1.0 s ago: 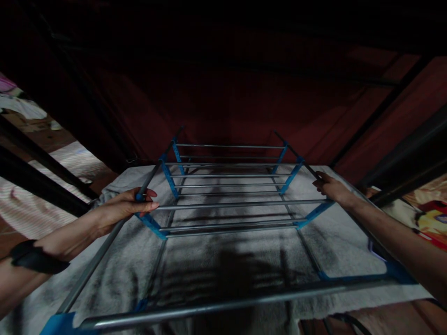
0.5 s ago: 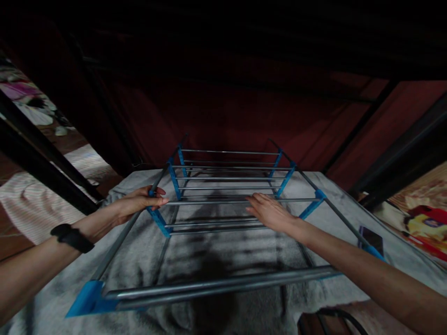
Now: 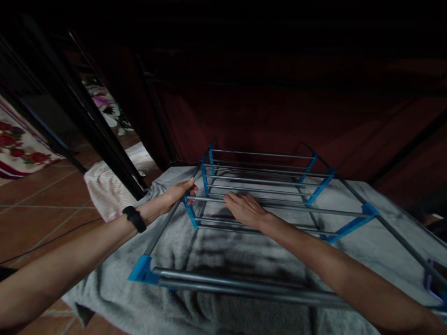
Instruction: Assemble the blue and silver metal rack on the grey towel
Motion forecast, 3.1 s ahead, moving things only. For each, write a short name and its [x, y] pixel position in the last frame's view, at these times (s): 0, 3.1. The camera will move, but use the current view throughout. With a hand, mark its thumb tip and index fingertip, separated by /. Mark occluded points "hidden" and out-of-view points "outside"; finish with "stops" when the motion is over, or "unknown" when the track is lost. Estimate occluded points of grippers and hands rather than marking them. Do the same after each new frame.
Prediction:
right hand: [226, 205]/[226, 205] [218, 180]/[220, 180]

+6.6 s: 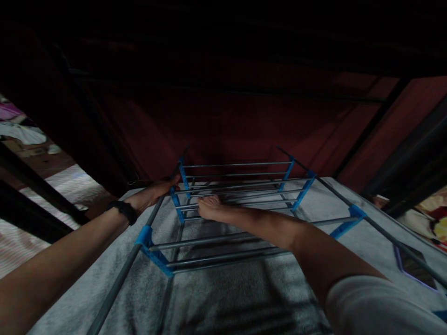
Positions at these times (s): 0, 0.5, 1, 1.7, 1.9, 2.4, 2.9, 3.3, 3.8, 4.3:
blue and silver metal rack: [241, 223] [241, 223] [244, 227] [252, 236] [250, 236] [250, 239] [251, 237] [250, 235] [258, 238] [258, 238]
silver metal rod: [241, 194] [216, 194] [247, 197] [290, 248] [283, 246] [271, 244] [262, 248] [251, 242] [252, 247] [273, 256]
left hand: [186, 177]/[181, 186] [187, 175]/[181, 185] [180, 170]/[182, 176] [148, 236]/[157, 241] [150, 243]/[166, 252] [150, 248]/[163, 258] [157, 242]/[167, 254] [161, 239]/[169, 250] [132, 224]/[145, 232] unknown
right hand: [201, 207]/[201, 206] [179, 221]/[181, 221] [175, 235]/[187, 227] [213, 263]/[223, 261] [199, 261]/[208, 257] [195, 259]/[203, 254] [193, 255]/[201, 256] [193, 254]/[202, 252] [217, 260]/[212, 246] [377, 213]/[354, 202]

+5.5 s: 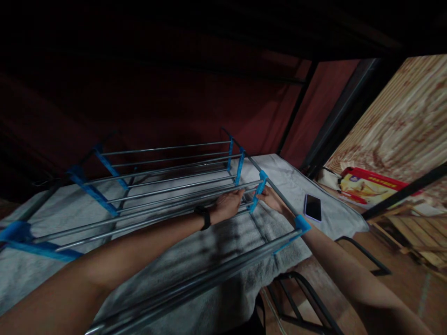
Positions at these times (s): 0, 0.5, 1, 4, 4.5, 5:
left hand: [239, 202]/[245, 192] [256, 197]/[255, 192] [259, 195]/[256, 192] [82, 185]/[84, 175] unknown

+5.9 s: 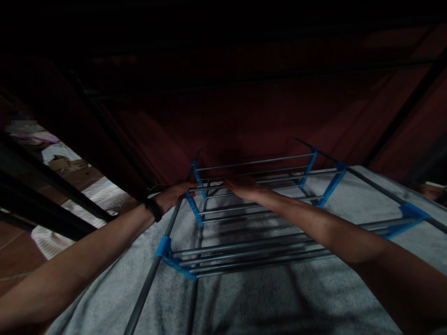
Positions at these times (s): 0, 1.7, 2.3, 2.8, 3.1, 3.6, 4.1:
blue and silver metal rack: [260, 227] [265, 231] [269, 228] [271, 229] [264, 227] stops
right hand: [224, 187]/[224, 186] [277, 166]/[272, 162] [345, 180]/[337, 172] [335, 177]/[331, 173] [335, 175]/[331, 174] [337, 178]/[331, 179] [333, 174]/[330, 174]

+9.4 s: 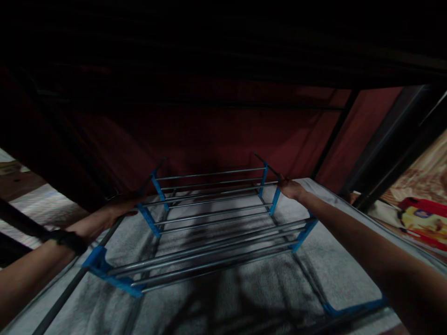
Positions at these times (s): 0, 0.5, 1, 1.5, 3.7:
left hand: [147, 196]/[145, 196] [145, 197]/[144, 197] [147, 198]/[145, 198] [152, 202]/[149, 204] [157, 185]/[157, 197]
right hand: [279, 185]/[278, 178] [281, 185]/[278, 176] [281, 187]/[277, 177] [237, 198]/[229, 189] [195, 199]/[196, 199]

